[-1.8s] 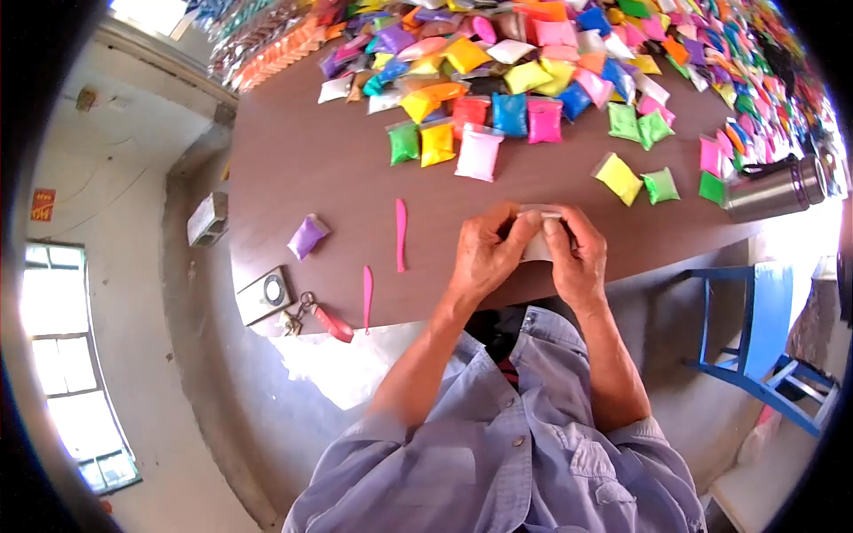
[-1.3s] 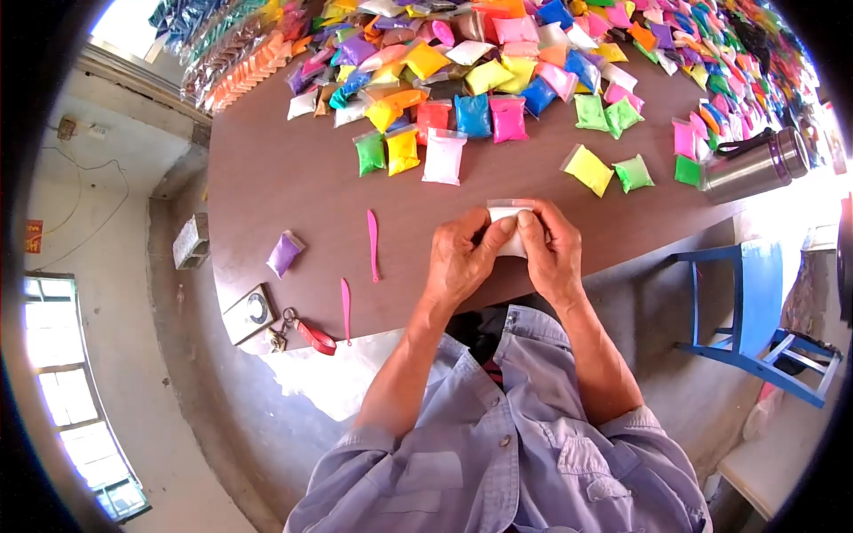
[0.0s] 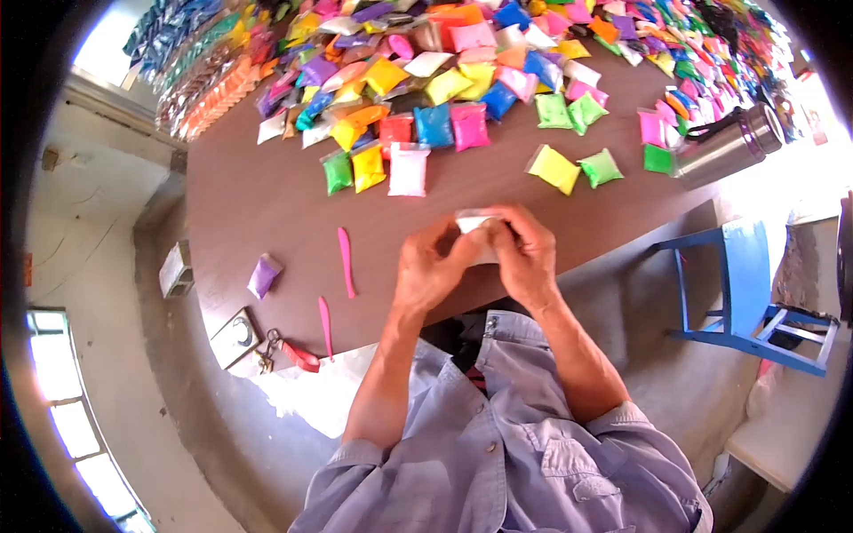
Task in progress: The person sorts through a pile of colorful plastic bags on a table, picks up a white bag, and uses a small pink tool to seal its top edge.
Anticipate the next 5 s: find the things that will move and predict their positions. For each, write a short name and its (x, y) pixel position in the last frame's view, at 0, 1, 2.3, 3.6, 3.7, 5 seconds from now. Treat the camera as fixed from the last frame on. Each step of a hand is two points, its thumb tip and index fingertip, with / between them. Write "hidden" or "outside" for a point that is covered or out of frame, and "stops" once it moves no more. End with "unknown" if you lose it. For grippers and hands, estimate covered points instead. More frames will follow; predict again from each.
small white clay bag: (477, 235) (477, 248) (483, 237) (470, 238) (474, 239) (489, 220)
left hand: (480, 232)/(474, 237) (466, 227)/(464, 231) (482, 227)/(464, 241) (457, 224)/(455, 232) (463, 225)/(456, 235) (489, 239)/(474, 239)
right hand: (489, 223)/(483, 215) (488, 225)/(483, 218) (701, 147)/(731, 151) (484, 222)/(480, 214) (487, 221)/(484, 213) (497, 219)/(498, 204)

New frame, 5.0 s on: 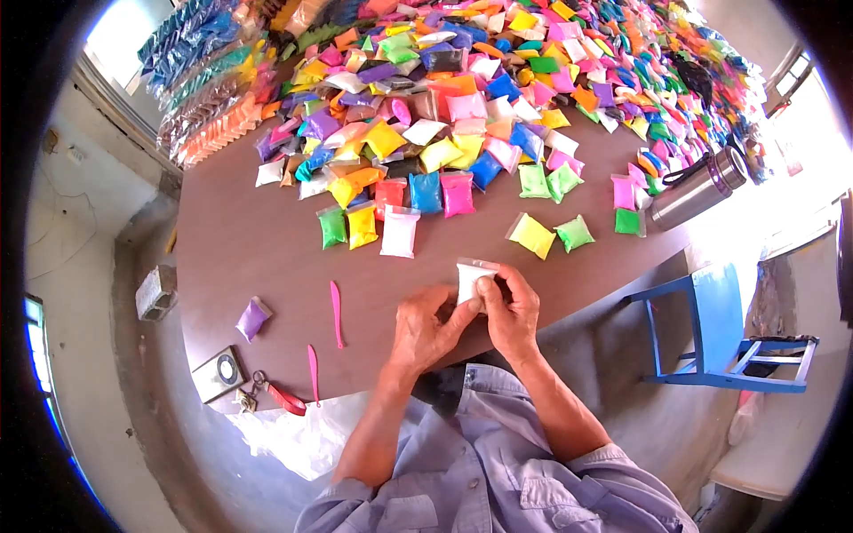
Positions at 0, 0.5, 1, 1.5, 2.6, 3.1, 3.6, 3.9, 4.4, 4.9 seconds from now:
small white clay bag: (473, 282) (467, 287) (507, 282) (504, 282) (508, 268) (502, 270) (508, 267) (504, 274) (500, 279) (491, 271)
left hand: (473, 300)/(459, 300) (466, 285)/(458, 285) (509, 262)/(501, 266) (500, 260)/(495, 262) (504, 270)/(493, 269) (498, 263)/(490, 264) (503, 273)/(488, 274) (501, 272)/(490, 270) (500, 270)/(495, 262) (492, 260)/(489, 254)
right hand: (480, 282)/(481, 268) (477, 284)/(475, 271) (523, 267)/(521, 263) (522, 268)/(519, 265) (524, 265)/(519, 266) (513, 266)/(513, 263) (521, 264)/(517, 258) (519, 270)/(518, 262) (514, 271)/(514, 264) (500, 275)/(502, 271)

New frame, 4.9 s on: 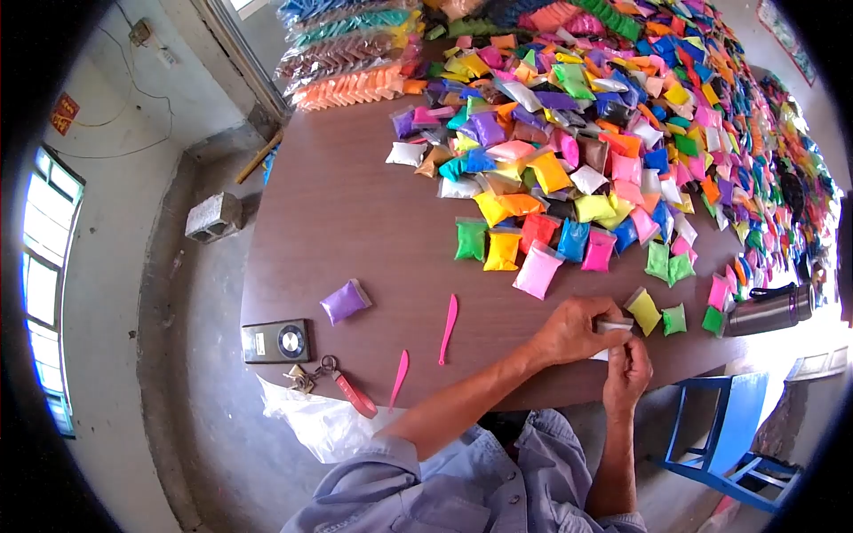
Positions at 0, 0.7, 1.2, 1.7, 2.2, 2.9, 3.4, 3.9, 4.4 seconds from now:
left hand: (619, 329)/(616, 322) (618, 334)/(610, 326) (619, 328)/(615, 322) (618, 322)/(614, 322) (618, 330)/(611, 328) (616, 337)/(612, 334) (619, 349)/(615, 335) (621, 349)/(616, 337) (611, 351)/(610, 335)
right hand: (617, 344)/(616, 338) (612, 347)/(614, 339) (614, 343)/(618, 332) (619, 341)/(619, 330) (623, 338)/(622, 328) (627, 338)/(628, 329) (634, 337)/(631, 332) (636, 342)/(632, 335) (625, 341)/(620, 339)

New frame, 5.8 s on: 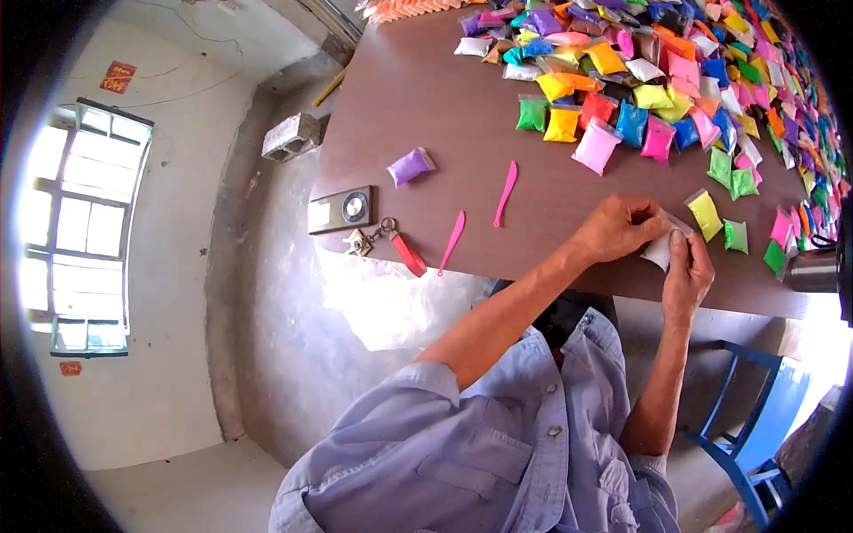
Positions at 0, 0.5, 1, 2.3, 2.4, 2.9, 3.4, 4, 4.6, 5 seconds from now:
small white clay bag: (664, 243) (666, 245) (659, 243) (661, 235) (659, 234) (664, 233) (638, 244) stops
pink plastic sculpting knife: (507, 193) (507, 193) (507, 193) (507, 193) (507, 193) (507, 193) (507, 193) (554, 212) (530, 212) (414, 201)
left hand: (665, 227)/(656, 226) (665, 232)/(662, 222) (662, 234)/(658, 233) (663, 236)/(657, 232) (661, 236)/(655, 231) (662, 241)/(658, 229) (538, 197)/(528, 188) (549, 215)/(543, 213) (524, 221)/(529, 205) (413, 217)/(411, 204)
right hand: (679, 234)/(674, 230) (686, 234)/(682, 228) (676, 234)/(676, 230) (680, 233)/(679, 224) (679, 233)/(678, 223) (682, 232)/(681, 224) (654, 235)/(660, 220) (641, 258)/(649, 240) (640, 262)/(647, 243) (551, 286)/(546, 267)

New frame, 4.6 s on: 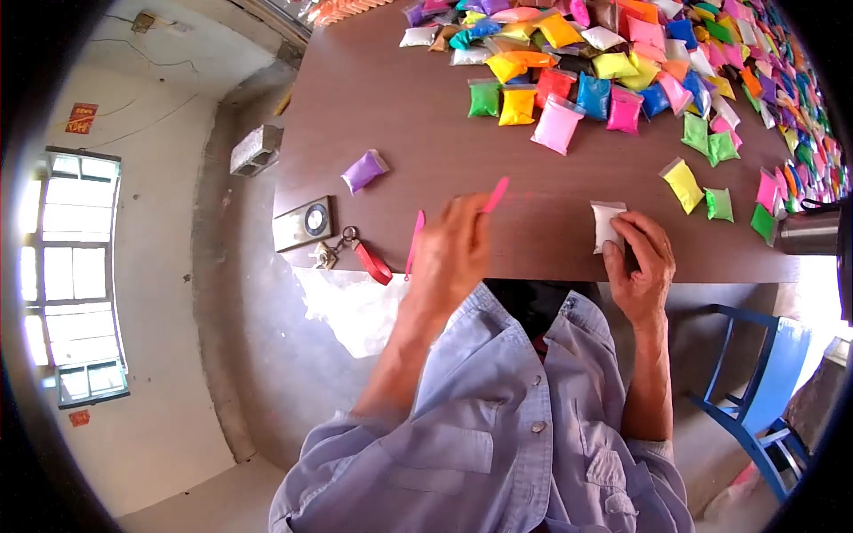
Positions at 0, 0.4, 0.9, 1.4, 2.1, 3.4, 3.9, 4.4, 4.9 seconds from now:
pink plastic sculpting knife: (489, 205) (363, 212) (366, 220) (435, 212) (499, 212) (603, 224) (587, 210) (610, 210) (595, 203)
pink plastic sculpting knife: (414, 243) (414, 243) (434, 244) (743, 147) (742, 179) stops
left hand: (483, 216)/(485, 200) (363, 229)/(360, 216) (358, 238)/(357, 226) (418, 226)/(418, 215) (478, 221)/(480, 207) (584, 226)/(586, 217) (582, 210)/(581, 207) (605, 204)/(598, 198) (582, 202)/(579, 199)
right hand: (615, 245)/(621, 224) (519, 283)/(510, 265) (431, 291)/(423, 271) (746, 180)/(752, 157) (723, 238)/(729, 231) (592, 259)/(605, 242) (597, 261)/(601, 238) (605, 258)/(607, 244) (608, 252)/(609, 243)

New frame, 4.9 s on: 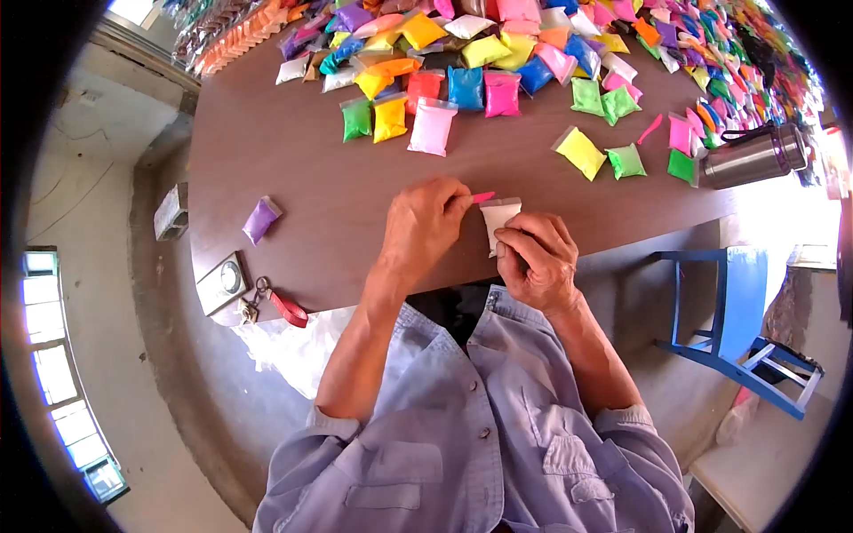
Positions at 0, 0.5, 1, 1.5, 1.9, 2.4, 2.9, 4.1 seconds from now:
pink plastic sculpting knife: (477, 199) (514, 207) (499, 215) (492, 224) (486, 214) (480, 203) (454, 199) (409, 212)
left hand: (468, 200)/(465, 197) (502, 199)/(499, 195) (485, 211)/(482, 207) (478, 224)/(474, 222) (474, 217)/(469, 213) (468, 208)/(464, 204) (445, 206)/(442, 205) (401, 220)/(397, 220)
right hand: (508, 243)/(504, 235) (506, 241)/(504, 232) (502, 241)/(505, 233) (504, 238)/(507, 230) (508, 239)/(511, 229) (509, 235)/(511, 227) (501, 229)/(507, 221) (505, 227)/(501, 203)

